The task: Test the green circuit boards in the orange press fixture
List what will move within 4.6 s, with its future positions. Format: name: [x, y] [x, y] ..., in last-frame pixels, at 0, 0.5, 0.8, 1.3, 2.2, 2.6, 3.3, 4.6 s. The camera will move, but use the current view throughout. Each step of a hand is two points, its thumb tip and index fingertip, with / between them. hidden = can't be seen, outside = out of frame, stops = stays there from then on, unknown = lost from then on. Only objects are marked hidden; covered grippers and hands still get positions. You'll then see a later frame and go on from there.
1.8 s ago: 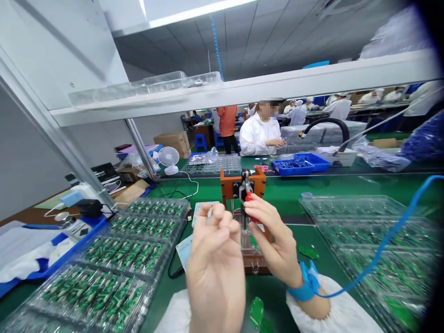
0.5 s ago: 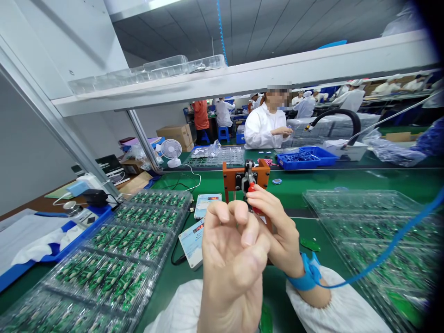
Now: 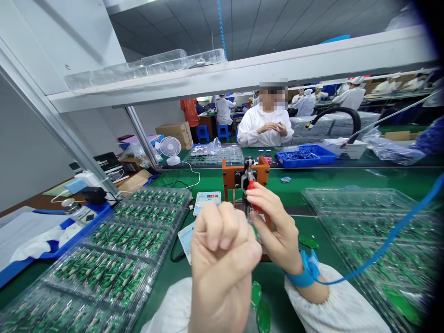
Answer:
red-handled press lever: [251, 188] [252, 187] [249, 187] [247, 130] [246, 139] stops
green oval circuit board: hidden [237, 230] [237, 230] [237, 230] [237, 230] [238, 229] [306, 287] hidden
green oval circuit board: [254, 230] [254, 230] [254, 230] [254, 230] [254, 230] [256, 231] [314, 290] hidden
left hand: [255, 240]/[215, 251] [69, 225]/[101, 278] [99, 202]/[109, 247] [85, 206]/[103, 251] [231, 224]/[232, 219] [234, 228]/[237, 220] [253, 256]/[257, 248] [226, 246]/[231, 244]
right hand: [255, 215]/[248, 199] [253, 211]/[246, 198] [255, 207]/[243, 199] [245, 112]/[238, 124] [263, 221]/[258, 217] [259, 225]/[254, 221] [313, 276]/[305, 272] [328, 305]/[316, 296]

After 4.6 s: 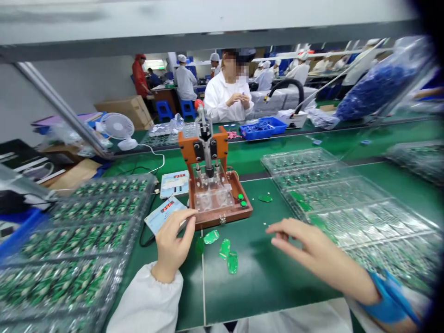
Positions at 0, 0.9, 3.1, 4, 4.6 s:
red-handled press lever: [198, 105] [198, 105] hidden [207, 160] [209, 162]
green oval circuit board: [200, 246] [190, 261] [204, 202] stops
green oval circuit board: [225, 248] [222, 250] [220, 198] stops
left hand: [192, 219]/[196, 216] [189, 261]/[192, 261] [232, 229]/[235, 231] [234, 230]/[236, 231] [231, 239]/[231, 236]
right hand: [273, 238]/[267, 235] [224, 248]/[219, 252] unknown

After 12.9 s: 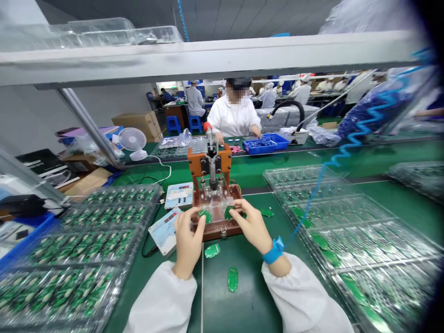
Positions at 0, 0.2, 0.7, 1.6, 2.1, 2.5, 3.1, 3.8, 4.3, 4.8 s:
red-handled press lever: [207, 127] [207, 127] [207, 127] [207, 127] [207, 127] [207, 127] [207, 127] [207, 127] [207, 127] [203, 115]
green oval circuit board: [205, 216] [227, 237] [267, 244] [284, 190] hidden hidden hidden hidden hidden hidden
green oval circuit board: [229, 213] [239, 236] [270, 245] [285, 191] hidden hidden hidden hidden hidden hidden
green oval circuit board: [212, 251] [212, 251] [212, 251] [212, 251] [212, 251] [213, 251] [212, 254] [208, 212] stops
green oval circuit board: [232, 278] [232, 278] [232, 278] [232, 278] [232, 278] [232, 280] [230, 276] [223, 211] stops
left hand: [201, 216]/[198, 211] [220, 236]/[212, 238] [237, 265]/[241, 253] [232, 252]/[239, 249] [210, 242]/[214, 240] [205, 263]/[217, 260] [209, 263]/[215, 255] [207, 219]/[209, 216] [213, 226]/[215, 224] [235, 256]/[240, 250]
right hand: [230, 210]/[229, 208] [241, 232]/[239, 231] [272, 238]/[270, 238] [279, 184]/[281, 184] [270, 195]/[268, 192] [233, 286]/[232, 276] [232, 286]/[227, 273] [223, 215]/[221, 210] [237, 179]/[233, 176] [199, 102]/[194, 110]

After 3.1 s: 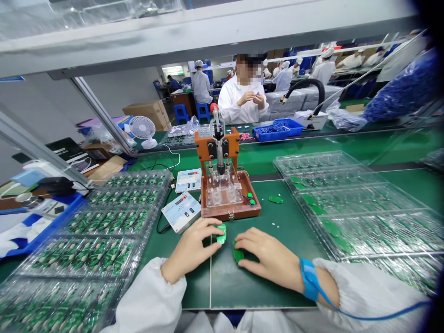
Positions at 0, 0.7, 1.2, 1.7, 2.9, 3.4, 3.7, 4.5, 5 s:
red-handled press lever: [214, 108] [214, 108] [214, 108] [212, 93] [220, 158] [220, 154] [221, 154] [221, 154] [219, 159]
green oval circuit board: [221, 233] [217, 196] stops
green oval circuit board: [238, 253] [232, 194] stops
left hand: [218, 241]/[224, 234] [216, 201]/[218, 199] [222, 208]/[224, 206] [243, 236]/[248, 231] [243, 235]/[243, 232] [190, 212]/[193, 186] [191, 213]/[193, 186] [187, 216]/[188, 186] [188, 216]/[190, 187]
right hand: [240, 262]/[235, 250] [232, 199]/[230, 194] [246, 163]/[243, 161] [207, 78]/[202, 88] [227, 174]/[214, 160] [228, 173]/[214, 160] [228, 172]/[213, 159] [228, 173]/[213, 160] [226, 175]/[213, 161]

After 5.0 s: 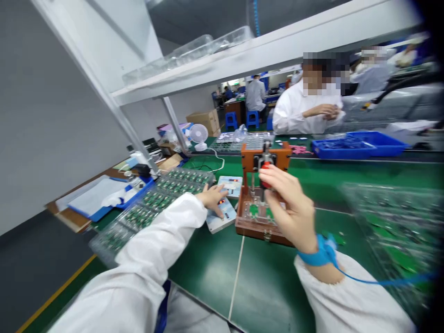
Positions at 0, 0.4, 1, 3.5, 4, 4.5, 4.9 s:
bunch of green circuit boards: hidden hidden hidden [154, 225] [158, 224] [159, 217] [253, 259]
left hand: [224, 219]/[230, 192] [213, 240]/[214, 229] [169, 237]/[168, 239] [155, 225]/[155, 230] [158, 226]/[156, 220] [163, 219]/[164, 214] [250, 264]/[255, 252]
right hand: [271, 191]/[260, 176] [263, 194]/[264, 177] [262, 196]/[266, 177] unknown

